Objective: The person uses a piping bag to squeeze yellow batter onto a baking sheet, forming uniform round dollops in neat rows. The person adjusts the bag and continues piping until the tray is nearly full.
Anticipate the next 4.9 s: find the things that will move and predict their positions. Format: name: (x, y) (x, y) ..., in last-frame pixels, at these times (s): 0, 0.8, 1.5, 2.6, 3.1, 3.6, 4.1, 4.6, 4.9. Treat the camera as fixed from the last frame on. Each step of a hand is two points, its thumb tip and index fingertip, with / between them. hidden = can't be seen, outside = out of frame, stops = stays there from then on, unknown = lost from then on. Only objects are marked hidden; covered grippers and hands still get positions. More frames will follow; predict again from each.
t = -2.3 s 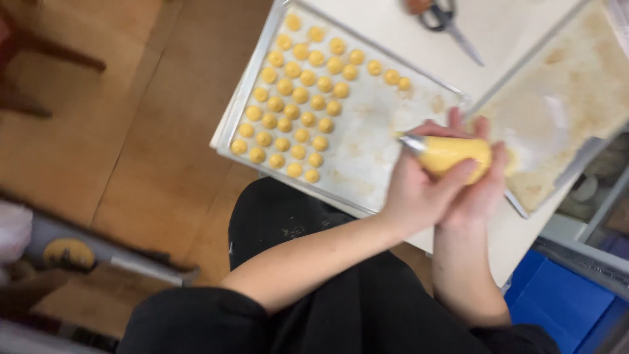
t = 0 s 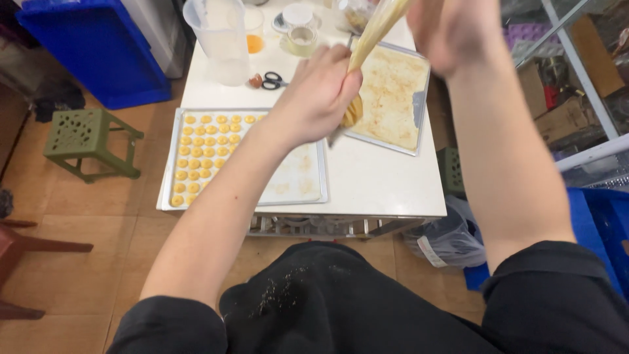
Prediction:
piping bag of yellow batter: (352, 98) (355, 141) (339, 154) (351, 141) (336, 143) stops
left hand: (361, 73)/(357, 81) (352, 171)/(356, 136) (335, 216)/(325, 188) (363, 170)/(340, 156) (350, 163)/(335, 159) stops

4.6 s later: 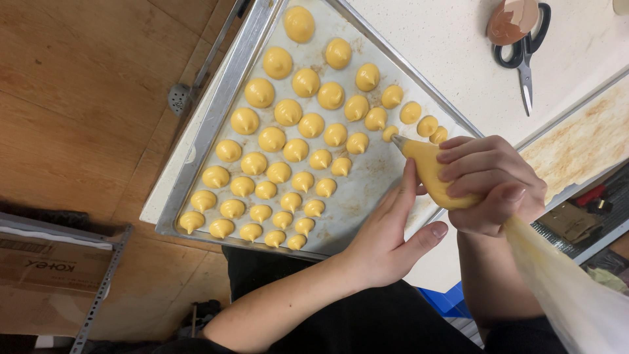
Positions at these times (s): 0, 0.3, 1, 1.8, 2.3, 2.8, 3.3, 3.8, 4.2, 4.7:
piping bag of yellow batter: (448, 180) (448, 180) (467, 203) (426, 204) (426, 202) (426, 203) (440, 235) (416, 219) stops
left hand: (442, 230)/(409, 159) (444, 232)/(410, 160) (451, 266)/(418, 184) (427, 257)/(390, 182) (428, 260)/(389, 184) (429, 261)/(389, 185) (432, 295)/(401, 211) (418, 272)/(383, 200) stops
right hand: (520, 184)/(453, 184) (522, 188)/(455, 184) (552, 239)/(469, 215) (478, 224)/(427, 214) (483, 225)/(431, 214) (487, 225)/(432, 213) (513, 279)/(448, 250) (457, 250)/(418, 232) (459, 246)/(420, 231) (468, 249)/(424, 233)

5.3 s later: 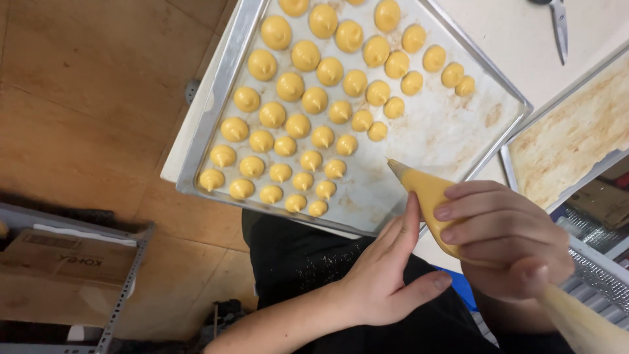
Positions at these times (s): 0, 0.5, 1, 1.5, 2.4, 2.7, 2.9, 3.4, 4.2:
piping bag of yellow batter: (450, 218) (423, 207) (416, 206) (417, 207) (416, 226) (406, 224) (405, 224) (406, 226) (425, 258)
left hand: (444, 283)/(405, 197) (427, 260)/(388, 187) (419, 256)/(384, 182) (420, 258)/(384, 183) (413, 273)/(385, 201) (408, 269)/(378, 199) (407, 268)/(377, 197) (407, 271)/(378, 200) (409, 305)/(388, 230)
right hand: (544, 265)/(459, 246) (473, 248)/(427, 230) (459, 230)/(425, 229) (463, 234)/(427, 231) (463, 273)/(427, 256) (438, 267)/(415, 251) (438, 266)/(413, 250) (435, 264)/(414, 251) (464, 331)/(436, 295)

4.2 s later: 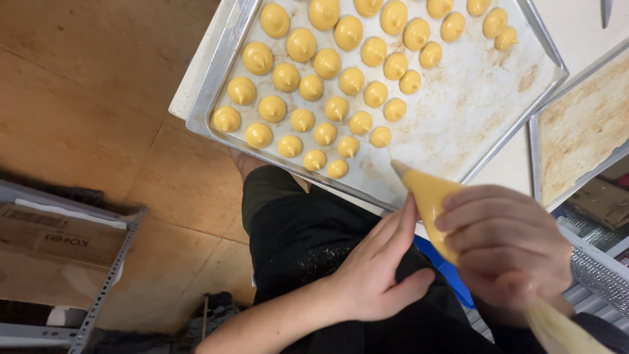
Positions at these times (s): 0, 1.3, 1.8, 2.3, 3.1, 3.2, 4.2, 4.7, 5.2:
piping bag of yellow batter: (450, 218) (411, 207) (414, 214) (396, 224) (393, 218) (393, 217) (442, 233) (610, 313) (466, 273)
left hand: (426, 277)/(407, 196) (405, 259)/(382, 185) (408, 267)/(387, 191) (391, 270)/(373, 198) (391, 267)/(369, 194) (391, 266)/(369, 194) (402, 284)/(400, 216) outside (446, 188)/(459, 162)
right hand: (510, 274)/(464, 253) (435, 238)/(419, 234) (453, 253)/(426, 244) (417, 274)/(403, 256) (400, 257)/(402, 249) (398, 255)/(401, 248) (555, 289)/(466, 265) outside outside/(596, 229)

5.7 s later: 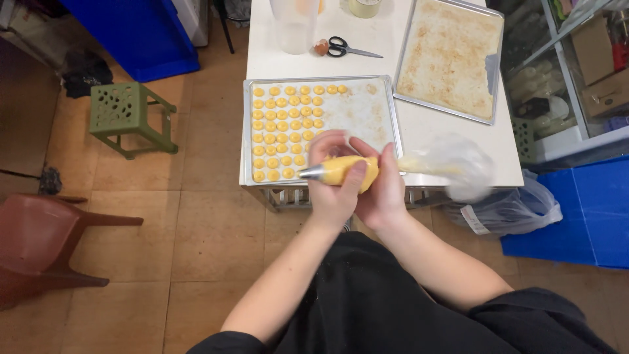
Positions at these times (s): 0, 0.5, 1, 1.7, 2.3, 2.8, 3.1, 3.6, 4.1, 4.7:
piping bag of yellow batter: (352, 172) (367, 175) (387, 177) (420, 156) (405, 100) (389, 105) (386, 106) stops
left hand: (362, 167)/(349, 145) (367, 174)/(357, 154) (377, 178)/(360, 151) (417, 173)/(388, 142) (397, 119)/(411, 112) (382, 120)/(401, 108) stops
right hand: (390, 149)/(346, 148) (424, 159)/(375, 137) (429, 151)/(392, 153) (455, 122)/(428, 139) (419, 62)/(408, 97) (376, 86)/(381, 104) (369, 88)/(377, 105) stops

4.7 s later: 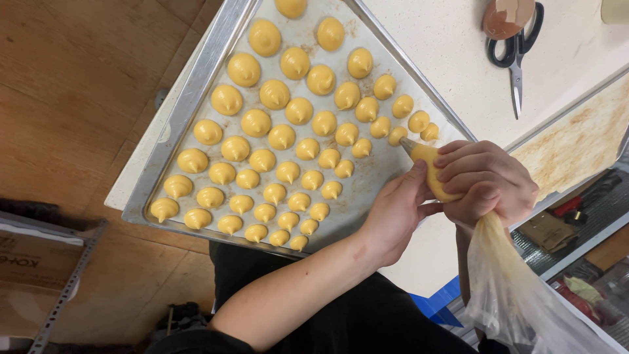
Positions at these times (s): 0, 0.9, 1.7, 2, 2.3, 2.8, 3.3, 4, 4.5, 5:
piping bag of yellow batter: (442, 177) (428, 191) (428, 190) (428, 190) (438, 200) (409, 207) (407, 205) (408, 205) (419, 236) (394, 226)
left hand: (417, 162)/(450, 170) (404, 175)/(432, 182) (404, 175)/(434, 179) (405, 175)/(434, 180) (414, 183)/(441, 191) (388, 193)/(414, 199) (387, 188)/(413, 197) (388, 189)/(417, 193) (394, 217)/(421, 223) (376, 208)/(400, 216)
right hand: (487, 177)/(452, 183) (459, 193)/(434, 200) (464, 188)/(441, 200) (466, 188)/(443, 201) (485, 202)/(448, 211) (431, 212)/(419, 220) (428, 211)/(419, 219) (430, 208)/(422, 219) (449, 247)/(431, 251) (402, 235)/(403, 240)

